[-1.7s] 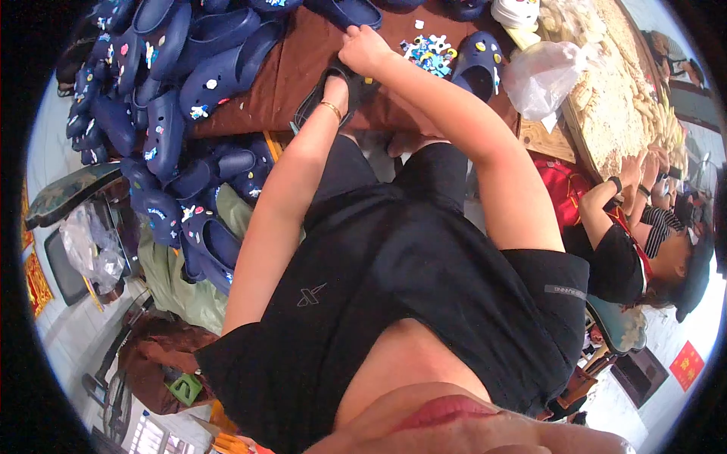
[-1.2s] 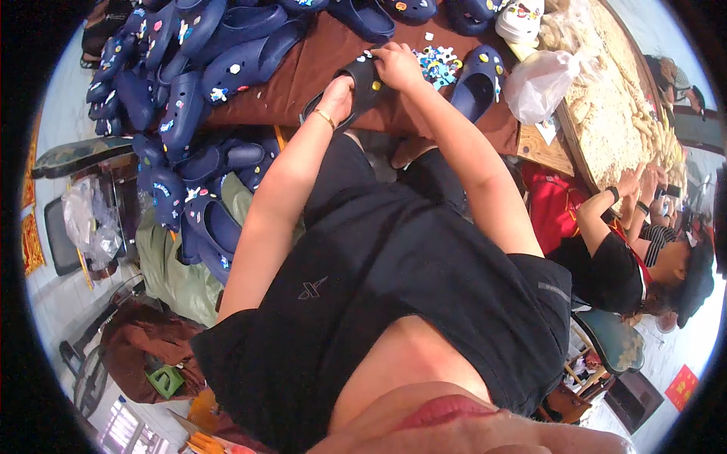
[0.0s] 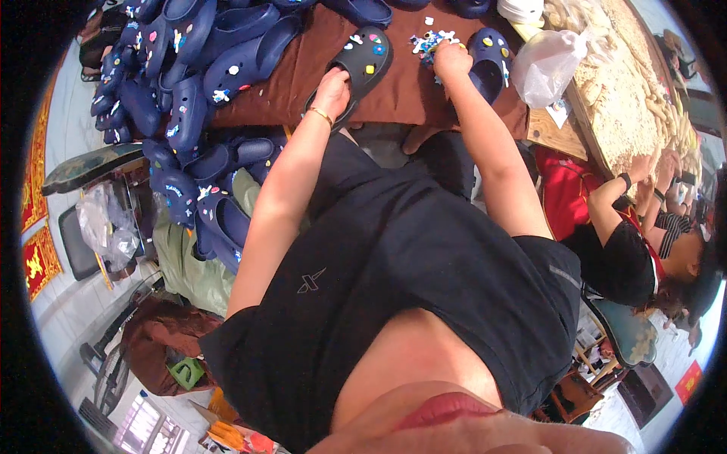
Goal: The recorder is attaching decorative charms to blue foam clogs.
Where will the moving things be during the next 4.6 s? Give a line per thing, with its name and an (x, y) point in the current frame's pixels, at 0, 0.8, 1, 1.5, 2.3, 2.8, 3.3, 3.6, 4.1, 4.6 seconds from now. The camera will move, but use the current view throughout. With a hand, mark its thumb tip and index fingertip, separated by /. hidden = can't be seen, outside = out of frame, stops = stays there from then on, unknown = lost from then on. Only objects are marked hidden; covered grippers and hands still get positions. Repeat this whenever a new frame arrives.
black foam clog with charms: (356, 70) (368, 66) (381, 65) (384, 68) hidden hidden hidden hidden hidden hidden
blue foam clog with lettering and yellow ring charms: hidden hidden outside outside (346, 4) (358, 68) stops
blue and white lettering charm: hidden hidden hidden hidden hidden hidden (409, 50) (378, 63) (372, 74) (375, 69)
left hand: (349, 71)/(353, 61) (374, 62)/(378, 69) (391, 50)/(398, 64) outside (333, 0)/(310, 1) (356, 65)/(352, 60) (367, 71)/(370, 74) (365, 69)/(371, 74) (366, 72)/(370, 79) (379, 74)/(365, 75)
right hand: (442, 51)/(448, 49) (413, 44)/(428, 38) (394, 62)/(416, 46) (395, 82)/(414, 64) outside (424, 47)/(435, 42) (408, 56)/(415, 53) (380, 70)/(382, 63) (382, 90)/(374, 77) (410, 82)/(408, 70)

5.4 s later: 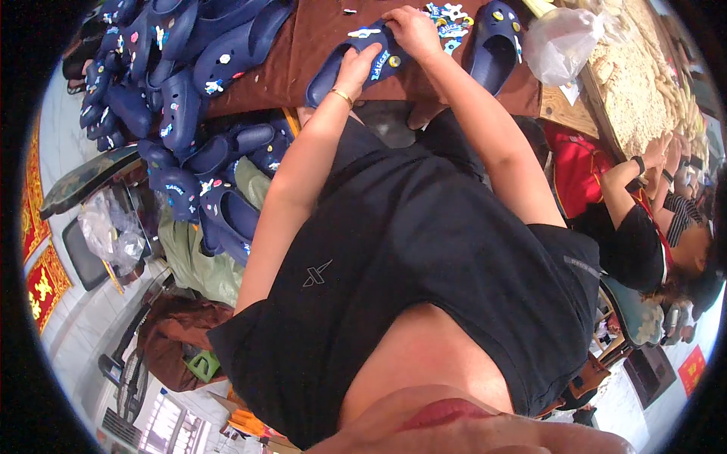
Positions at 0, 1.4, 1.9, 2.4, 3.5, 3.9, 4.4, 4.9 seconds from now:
blue foam clog with lettering and yellow ring charms: (359, 62) (362, 68) (359, 66) (375, 45) outside hidden hidden hidden
blue foam clog with small round charms: (170, 23) (170, 23) (170, 23) (170, 23) outside outside (364, 49) (356, 49)
left hand: (378, 45)/(378, 45) (378, 48)/(378, 48) (377, 47)/(375, 48) (373, 35)/(378, 32) outside (280, 24)/(278, 14) (350, 66)/(353, 58) (355, 62)/(353, 60)
right hand: (389, 24)/(387, 17) (387, 24)/(388, 22) (373, 23)/(377, 15) (398, 77)/(402, 71) (424, 48)/(420, 48) (443, 35)/(444, 30) (436, 24)/(443, 24) (406, 22)/(410, 20)

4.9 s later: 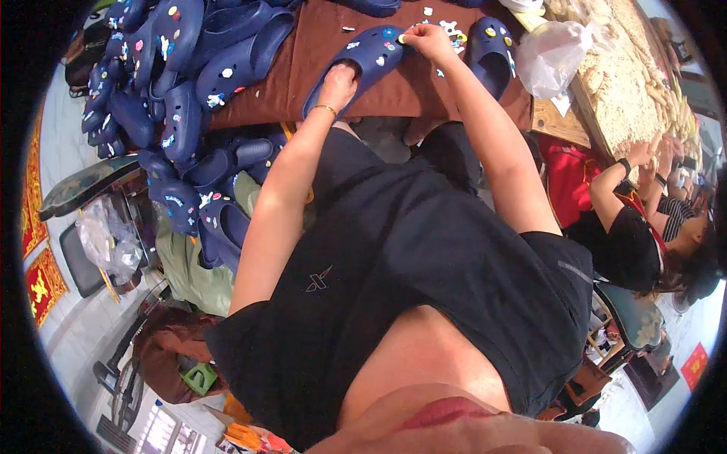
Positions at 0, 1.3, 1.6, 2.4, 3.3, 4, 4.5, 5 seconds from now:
right hand: (404, 39)/(408, 37) (402, 40)/(408, 37) (403, 42)/(410, 39) (434, 61)/(448, 56) (436, 39)/(444, 32) (383, 31)/(387, 24) (381, 29)/(381, 21) (378, 37)/(385, 26)

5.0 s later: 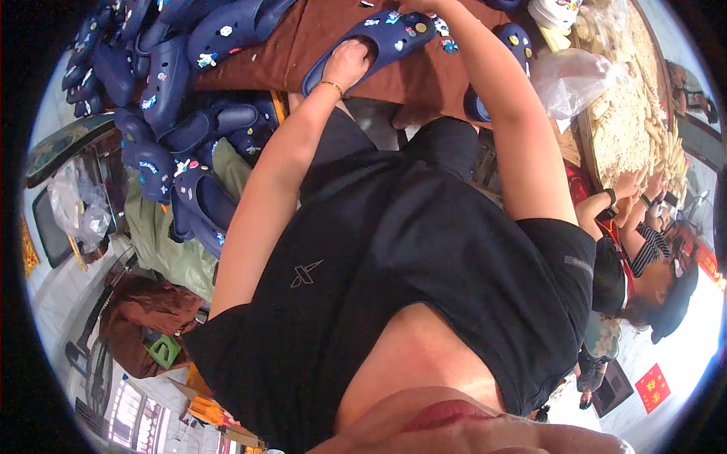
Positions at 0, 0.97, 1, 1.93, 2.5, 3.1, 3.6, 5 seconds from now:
small blue charm: hidden (452, 43) (452, 44) (417, 33) (418, 42) (414, 32) (425, 27) (413, 37)
right hand: (400, 16)/(410, 7) (455, 48)/(463, 42) (456, 47)/(463, 42) (411, 42)/(424, 46) (414, 44)/(424, 49) (416, 39)/(427, 34) (413, 41)/(424, 37) (415, 47)/(420, 42)

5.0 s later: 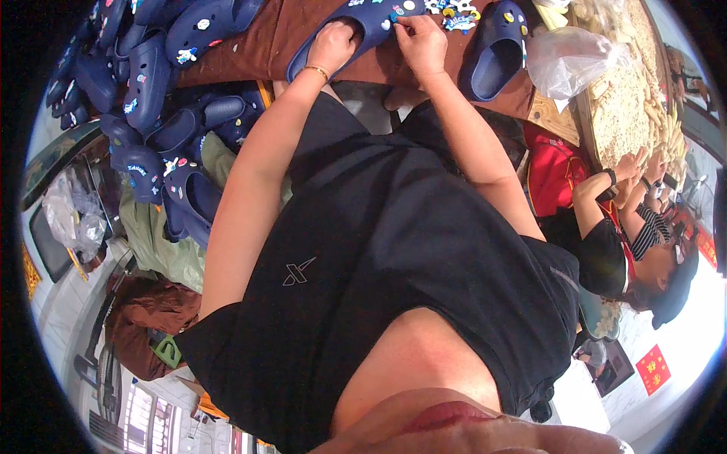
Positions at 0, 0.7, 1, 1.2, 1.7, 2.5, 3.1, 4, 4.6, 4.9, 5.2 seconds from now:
blue foam clog with small round charms: (354, 25) (355, 25) (361, 25) (366, 25) hidden outside stops
blue foam clog with white figure charm: outside outside outside outside outside outside outside (332, 50) (362, 37) stops
small round dark charm: hidden hidden hidden hidden hidden hidden hidden (412, 12) (420, 12) (398, 4) outside
left hand: (355, 38)/(348, 37) (356, 38)/(351, 37) (355, 32)/(350, 31) (367, 40)/(360, 36) outside unknown
right hand: (397, 26)/(403, 21) (395, 31)/(397, 27) (420, 41)/(418, 32) (427, 60)/(424, 53) (416, 66)/(415, 59) (415, 63)/(416, 58) (415, 63)/(415, 57) (419, 21)/(416, 10) (415, 18)/(420, 13) (398, 7)/(402, 2) outside

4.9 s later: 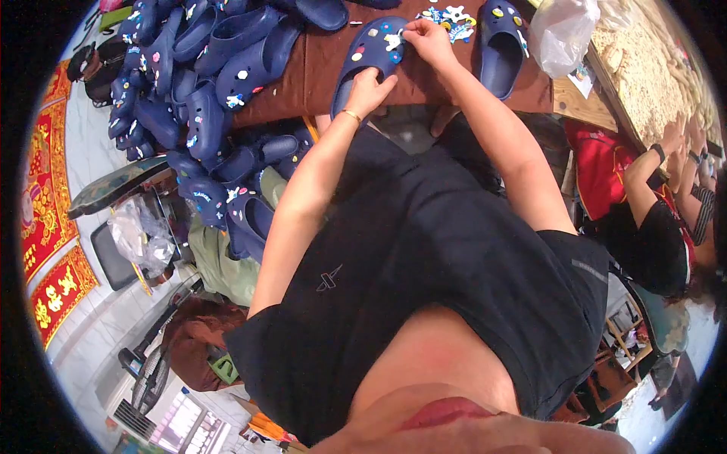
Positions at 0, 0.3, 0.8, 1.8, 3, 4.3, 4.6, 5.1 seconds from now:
small round dark charm: (403, 32) (373, 32) hidden hidden hidden hidden hidden hidden
left hand: (399, 79)/(382, 79) (397, 70)/(384, 79) (396, 70)/(386, 72) (402, 81)/(390, 67) (407, 89)/(392, 83) (410, 73)/(391, 74) (408, 73)/(391, 75) (414, 70)/(394, 73)
right hand: (404, 34)/(407, 29) (377, 33)/(376, 26) (374, 45)/(365, 44) (345, 63)/(353, 58) (343, 54)/(355, 54) (409, 26)/(423, 29) (383, 30)/(417, 19) (441, 22)/(448, 24)

